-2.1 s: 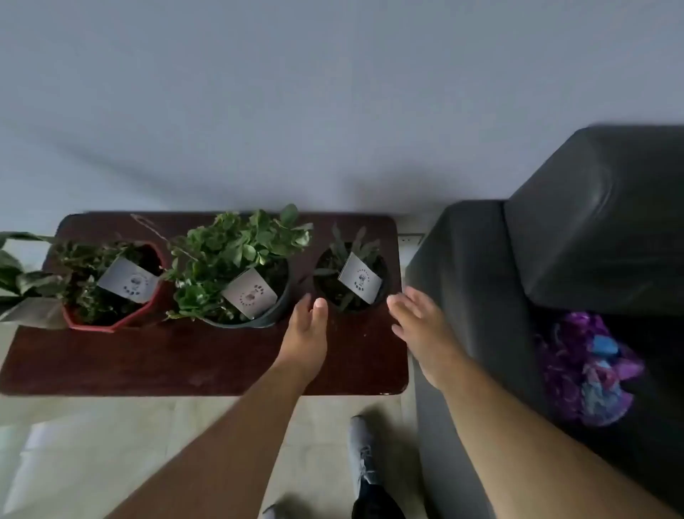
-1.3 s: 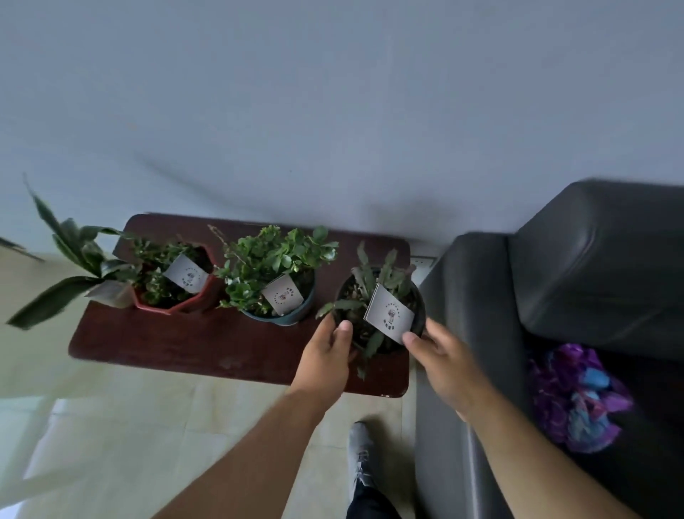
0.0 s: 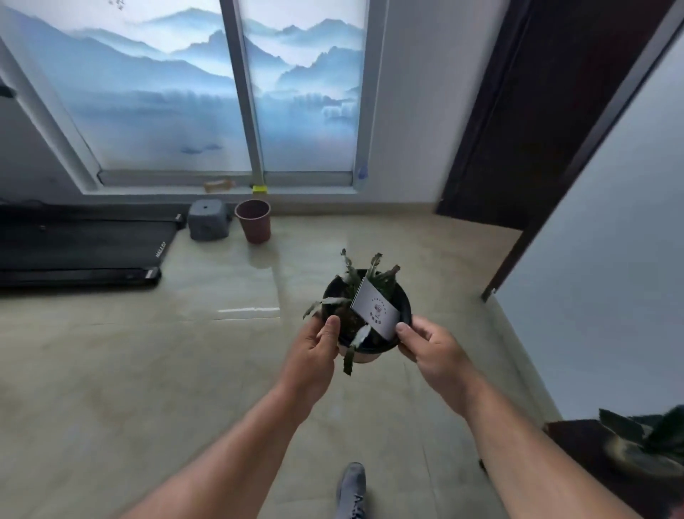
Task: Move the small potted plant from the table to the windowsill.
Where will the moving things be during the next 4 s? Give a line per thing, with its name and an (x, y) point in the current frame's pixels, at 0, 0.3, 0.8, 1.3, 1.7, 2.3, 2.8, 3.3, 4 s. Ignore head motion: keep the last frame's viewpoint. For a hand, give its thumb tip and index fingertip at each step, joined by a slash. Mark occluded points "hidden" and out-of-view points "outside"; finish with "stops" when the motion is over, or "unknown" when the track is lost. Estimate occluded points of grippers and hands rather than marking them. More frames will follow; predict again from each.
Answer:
small cactus in dark round pot: (366, 314) (320, 231) (278, 162) (270, 125) (283, 113) (275, 118) (275, 153) (273, 173) (273, 171)
left hand: (332, 314)/(346, 305) (299, 237)/(308, 232) (261, 165)/(267, 163) (258, 127)/(262, 126) (273, 114)/(275, 116) (267, 119)/(269, 121) (269, 154)/(270, 155) (269, 176)/(270, 175) (269, 171)/(267, 175)
right hand: (393, 324)/(378, 323) (346, 247)/(335, 244) (299, 172)/(290, 170) (286, 133)/(278, 131) (295, 116)/(289, 114) (285, 121)/(279, 120) (282, 154)/(280, 155) (281, 175)/(280, 173) (283, 169)/(287, 173)

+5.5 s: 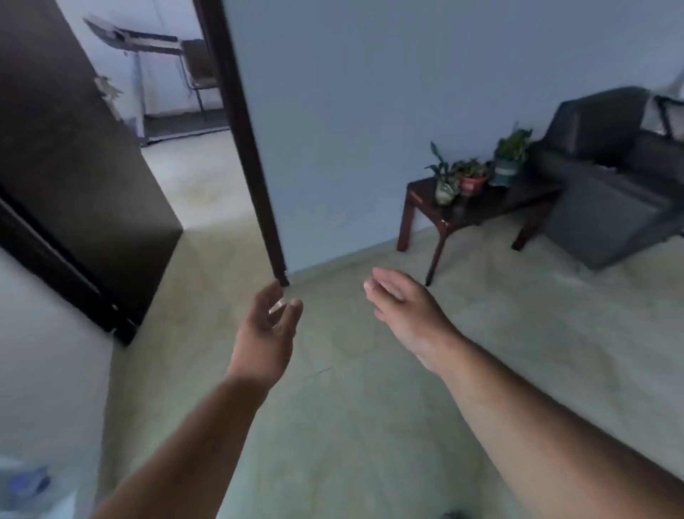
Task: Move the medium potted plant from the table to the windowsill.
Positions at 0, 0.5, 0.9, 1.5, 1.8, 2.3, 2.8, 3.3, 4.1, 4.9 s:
leafy plant in teal pot: (509, 163) (509, 163) (509, 163) (509, 163) (509, 163) (509, 163) (509, 163) (509, 163) (507, 161) (536, 69)
left hand: (305, 298)/(287, 277) (583, 204)/(555, 188) (617, 174)/(587, 167) (577, 126)/(559, 125) (594, 120)/(574, 120) (564, 121)/(548, 124) (532, 131)/(520, 136) (516, 156)/(508, 160) (514, 163)/(501, 161) (553, 58)/(536, 62)
right hand: (372, 280)/(378, 270) (681, 234)/(663, 235) outside (651, 134)/(646, 142) (659, 121)/(653, 129) (621, 110)/(615, 118) (571, 115)/(567, 123) (537, 143)/(533, 150) (526, 159)/(515, 158) (560, 60)/(537, 75)

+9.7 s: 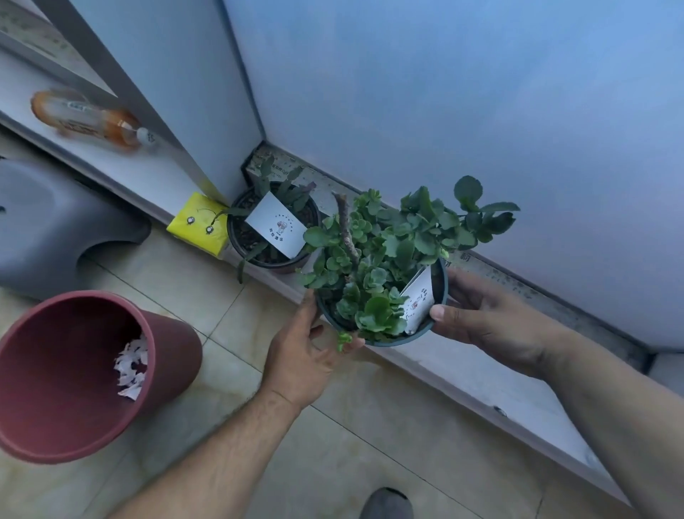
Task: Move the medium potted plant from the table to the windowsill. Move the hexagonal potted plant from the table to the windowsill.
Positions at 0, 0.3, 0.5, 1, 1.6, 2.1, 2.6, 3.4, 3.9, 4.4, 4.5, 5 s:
left hand: (349, 336)/(334, 299) (360, 344)/(328, 298) (365, 339)/(330, 294) (319, 343)/(277, 281) unknown
right hand: (432, 314)/(415, 275) (432, 318)/(416, 280) (430, 318)/(413, 281) (508, 314)/(502, 291) unknown

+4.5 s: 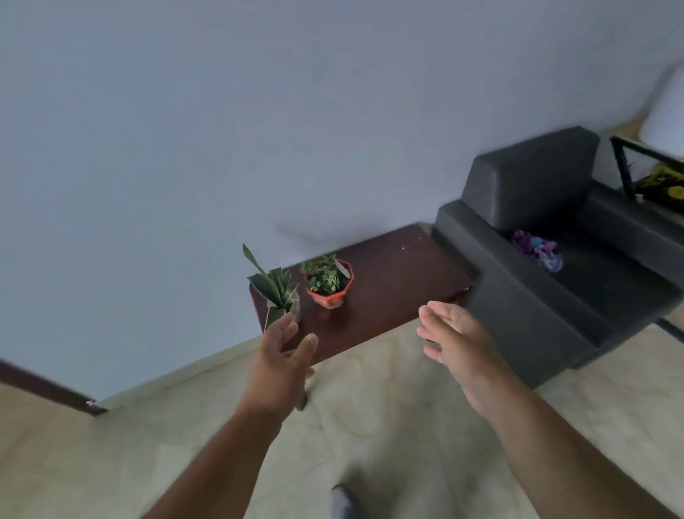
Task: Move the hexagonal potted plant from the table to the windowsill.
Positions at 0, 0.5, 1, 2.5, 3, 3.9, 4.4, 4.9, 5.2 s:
succulent in red hexagonal pot: (328, 282) (328, 282) (328, 282) (331, 262) (259, 212) hidden hidden hidden hidden
left hand: (312, 334)/(293, 310) (319, 287)/(301, 283) (329, 289)/(307, 295) (336, 270)/(315, 258) (283, 217)/(235, 227) unknown
right hand: (424, 306)/(428, 300) (382, 257)/(388, 258) (348, 280)/(355, 263) (351, 266)/(343, 240) (292, 206)/(266, 177) outside unknown

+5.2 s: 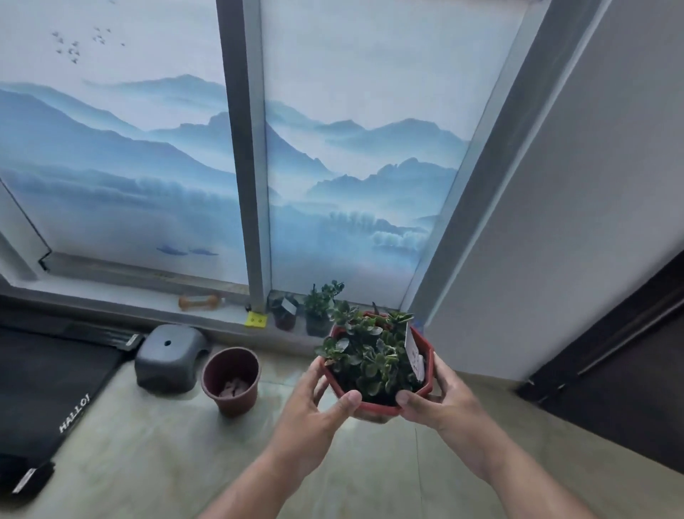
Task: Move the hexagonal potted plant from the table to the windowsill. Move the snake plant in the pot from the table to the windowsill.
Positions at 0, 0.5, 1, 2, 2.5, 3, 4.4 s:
succulent in red hexagonal pot: (376, 362) (388, 282) (381, 290) (356, 319) (359, 314) (359, 314) hidden
left hand: (363, 395)/(339, 352) (379, 299)/(371, 281) (377, 304)/(368, 292) (354, 331)/(344, 326) (358, 310)/(349, 307) (384, 225)/(370, 219) unknown
right hand: (394, 400)/(406, 347) (398, 301)/(407, 280) (388, 303)/(393, 284) (364, 330)/(366, 315) (372, 306)/(379, 306) (403, 214)/(406, 225) unknown

